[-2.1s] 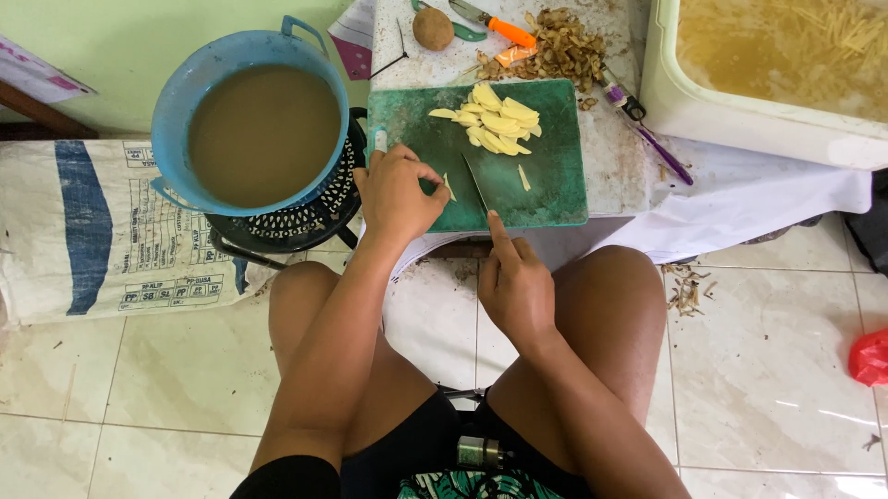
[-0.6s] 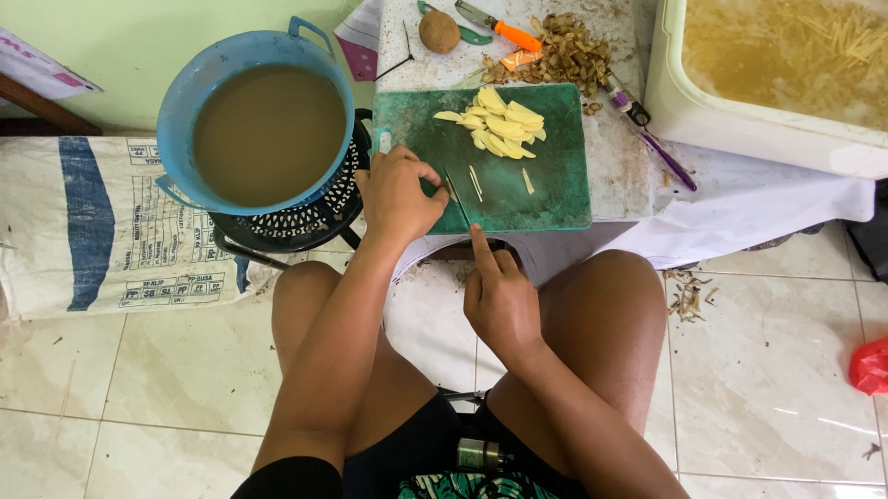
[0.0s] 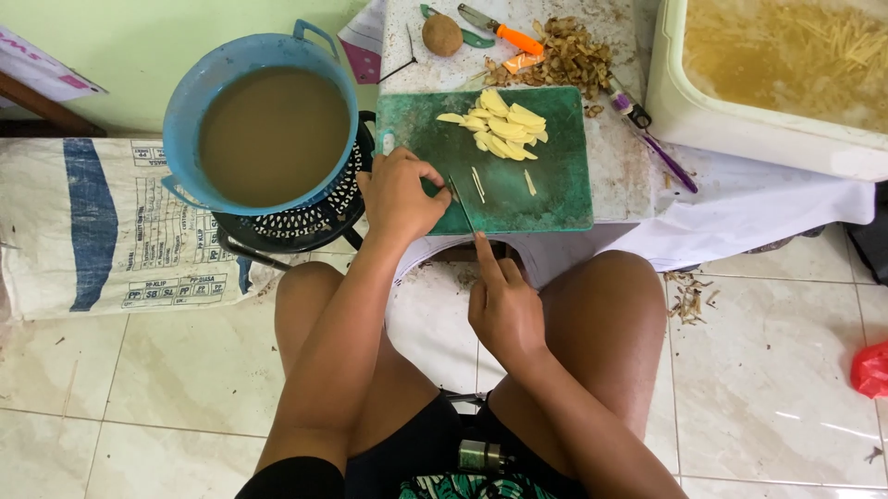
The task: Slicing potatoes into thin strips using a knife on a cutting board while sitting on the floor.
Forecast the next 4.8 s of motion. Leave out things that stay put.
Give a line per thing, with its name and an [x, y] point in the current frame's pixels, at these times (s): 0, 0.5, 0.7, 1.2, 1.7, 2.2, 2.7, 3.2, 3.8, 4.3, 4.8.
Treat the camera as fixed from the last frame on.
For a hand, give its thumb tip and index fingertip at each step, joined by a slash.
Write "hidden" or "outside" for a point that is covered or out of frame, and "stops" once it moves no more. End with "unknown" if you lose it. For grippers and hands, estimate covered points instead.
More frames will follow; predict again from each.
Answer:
black-handled kitchen knife: [468, 218] [477, 204] [486, 199] [464, 210] [460, 206] [483, 212] [478, 215] [540, 206] [520, 205] [508, 207] [486, 185]
small tapered potato slice: [450, 118] [450, 118] [450, 118] [450, 118] [450, 118] [450, 118] [450, 118] [452, 116] [450, 128] [452, 141] [453, 151]
bunch of thin potato strips: [479, 184] [479, 184] [480, 183] [480, 184] [480, 184] [480, 184] [480, 184] [526, 173] [538, 176] stops
left hand: [443, 188]/[439, 191] [443, 187]/[439, 191] [441, 190]/[439, 191] [442, 191]/[437, 187] [441, 191]/[436, 187] [444, 192]/[439, 187] [428, 169]/[426, 164] [438, 122]/[443, 108] [443, 124]/[443, 124] [442, 149]/[444, 147] [443, 158]/[444, 155]
right hand: [488, 279]/[477, 234] [492, 263]/[485, 219] [502, 257]/[498, 213] [486, 267]/[474, 224] [480, 262]/[470, 219] [506, 269]/[497, 224] [499, 271]/[489, 228] [546, 260]/[549, 217] [531, 260]/[530, 219] [519, 261]/[518, 218] [501, 232]/[501, 196]

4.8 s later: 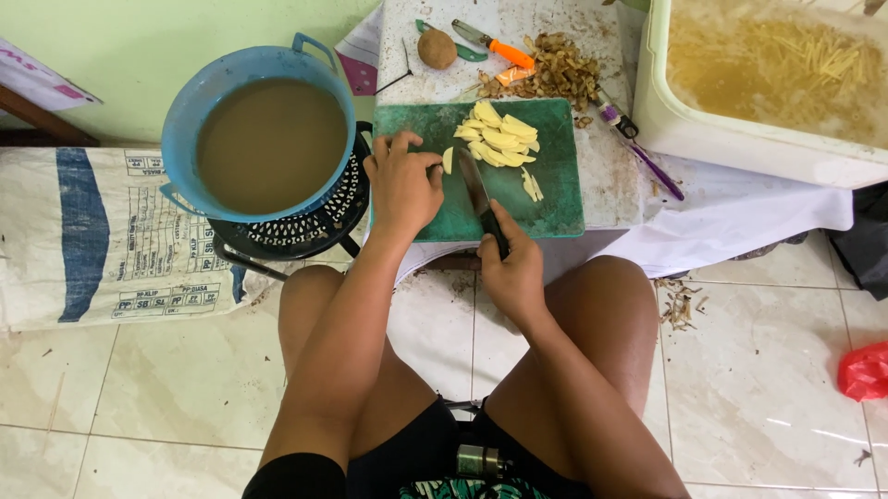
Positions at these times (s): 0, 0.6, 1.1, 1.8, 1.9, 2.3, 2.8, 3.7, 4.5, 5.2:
black-handled kitchen knife: [479, 194] [466, 222] [480, 221] [459, 220] [460, 219] [456, 222] [453, 223] [446, 207] [464, 212] [449, 218]
small tapered potato slice: [447, 161] [440, 172] [439, 205] stops
left hand: [437, 168]/[438, 165] [439, 180]/[442, 172] [427, 199]/[433, 194] [422, 195]/[430, 190] [428, 195]/[431, 192] [432, 199]/[430, 197] stops
right hand: [494, 239]/[493, 204] [493, 265]/[485, 230] [506, 268]/[500, 230] [488, 269]/[472, 230] [485, 271]/[470, 231] [483, 275]/[467, 233] [480, 279]/[462, 235] [470, 264]/[455, 220] [487, 270]/[476, 228] [474, 273]/[459, 232]

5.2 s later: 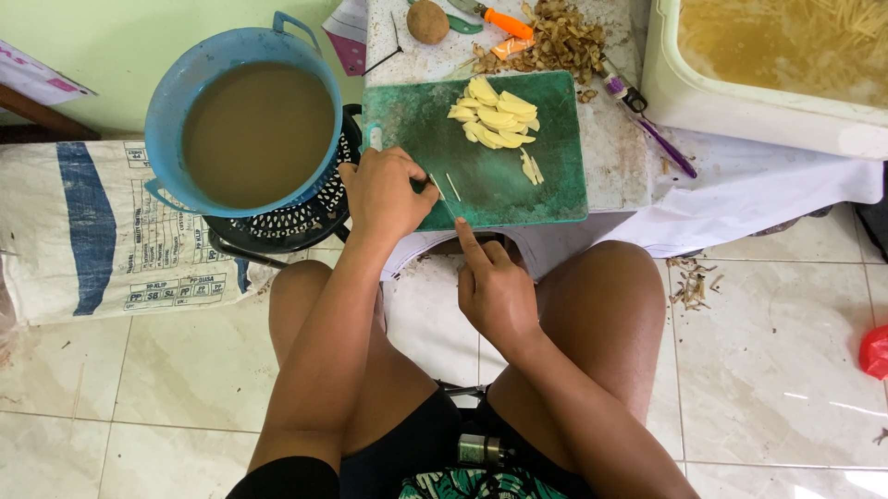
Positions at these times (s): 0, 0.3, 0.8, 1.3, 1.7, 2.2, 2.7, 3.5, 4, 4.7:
right hand: [474, 262]/[457, 219] [472, 262]/[454, 217] [475, 263]/[458, 221] [475, 252]/[460, 210] [473, 256]/[457, 214] [471, 258]/[452, 216] [468, 254]/[453, 210] [486, 254]/[473, 210] [471, 261]/[455, 219] [476, 267]/[457, 222]

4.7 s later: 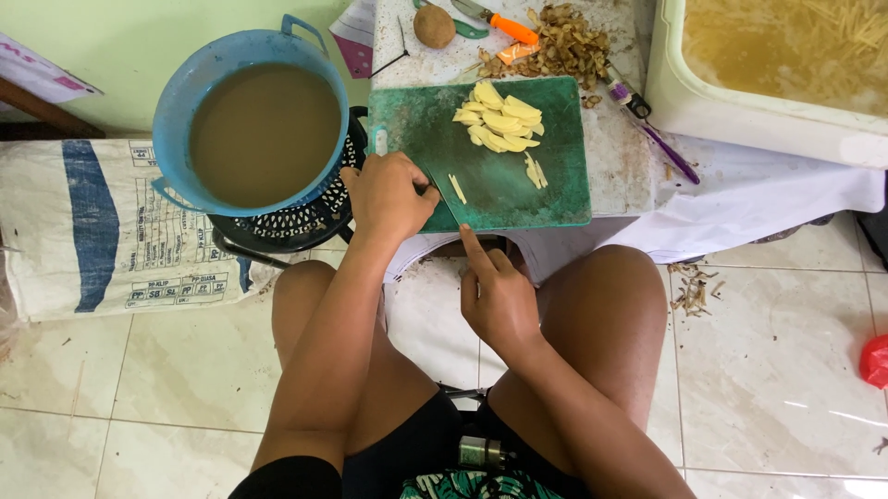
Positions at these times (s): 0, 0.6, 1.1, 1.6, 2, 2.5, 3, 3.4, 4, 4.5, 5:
black-handled kitchen knife: [451, 209] [459, 201] [448, 209] [447, 208] [444, 199] [447, 203] [452, 206] [456, 214] [478, 214] [503, 212] [537, 197]
bunch of thin potato strips: [457, 189] [457, 189] [457, 189] [457, 189] [457, 189] [457, 189] [457, 189] [457, 189] hidden hidden [527, 176]
left hand: [428, 189]/[425, 190] [425, 189]/[428, 195] [415, 186]/[416, 188] [416, 185]/[417, 188] [422, 187]/[414, 188] [431, 196]/[416, 192] [436, 200]/[420, 195] [426, 182]/[412, 173] [426, 163]/[419, 152] [430, 153]/[421, 141] [474, 149]/[477, 138]
right hand: [478, 269]/[460, 224] [483, 259]/[470, 214] [475, 267]/[458, 222] [474, 267]/[459, 222] [470, 258]/[455, 215] [471, 260]/[456, 218] [477, 261]/[462, 218] [487, 270]/[474, 225] [500, 267]/[494, 220] [511, 269]/[517, 225] [544, 258]/[547, 217]

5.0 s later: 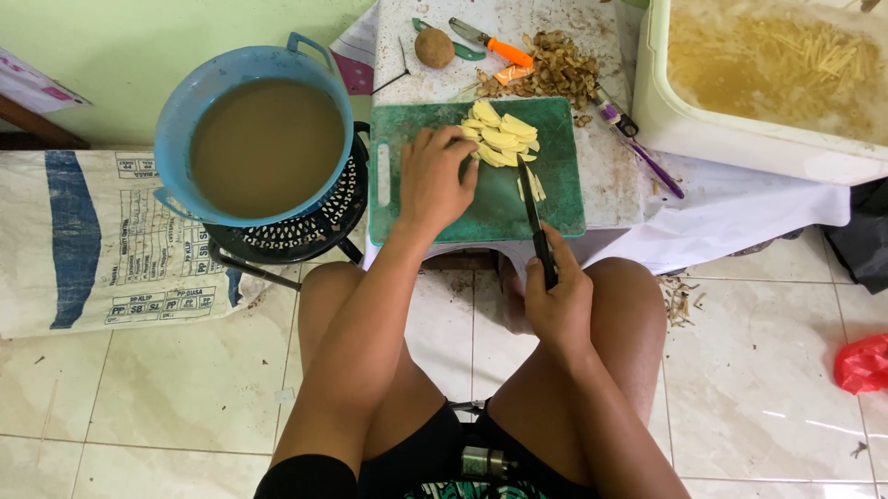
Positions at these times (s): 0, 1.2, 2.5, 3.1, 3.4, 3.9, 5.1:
black-handled kitchen knife: [531, 208] [533, 201] [483, 225] [469, 216] [468, 215] [467, 214] [456, 220]
flat potato slice: [470, 136] [482, 133] [452, 198] [453, 195] [453, 194] [452, 195] [444, 204]
left hand: [472, 164]/[474, 154] [488, 137]/[490, 133] [459, 215]/[463, 188] [446, 203]/[449, 203] [449, 201]/[449, 200] [450, 202]/[449, 203] [443, 214]/[437, 210]
right hand: [539, 266]/[541, 227] [531, 264]/[539, 220] [500, 271]/[494, 237] [485, 265]/[478, 227] [485, 266]/[479, 227] [486, 264]/[478, 227] [483, 275]/[465, 235]

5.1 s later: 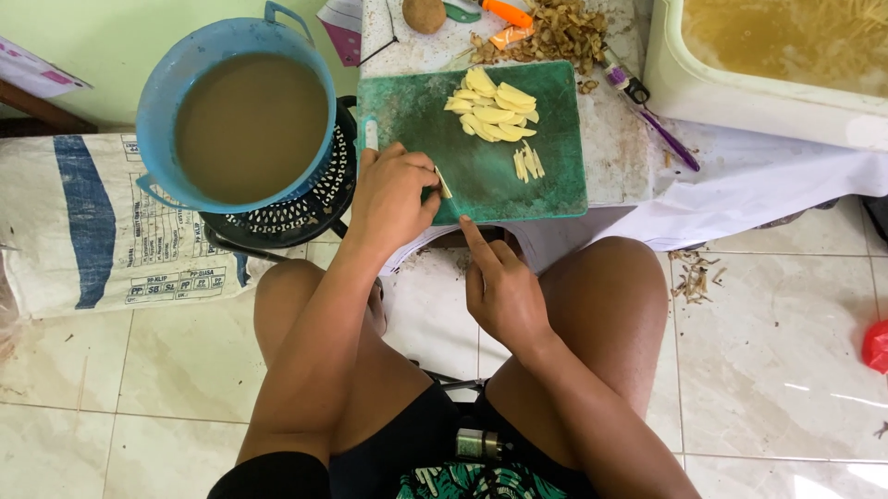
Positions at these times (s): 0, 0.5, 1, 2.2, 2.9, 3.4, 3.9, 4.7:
black-handled kitchen knife: [451, 201] [453, 200] [445, 189] [451, 200] [449, 200] [439, 182] [459, 195] [449, 198]
right hand: [481, 260]/[461, 218] [481, 262]/[461, 217] [472, 249]/[453, 205] [480, 258]/[460, 215] [476, 261]/[458, 215] [464, 243]/[447, 197] [489, 258]/[472, 211] [475, 259]/[457, 212]

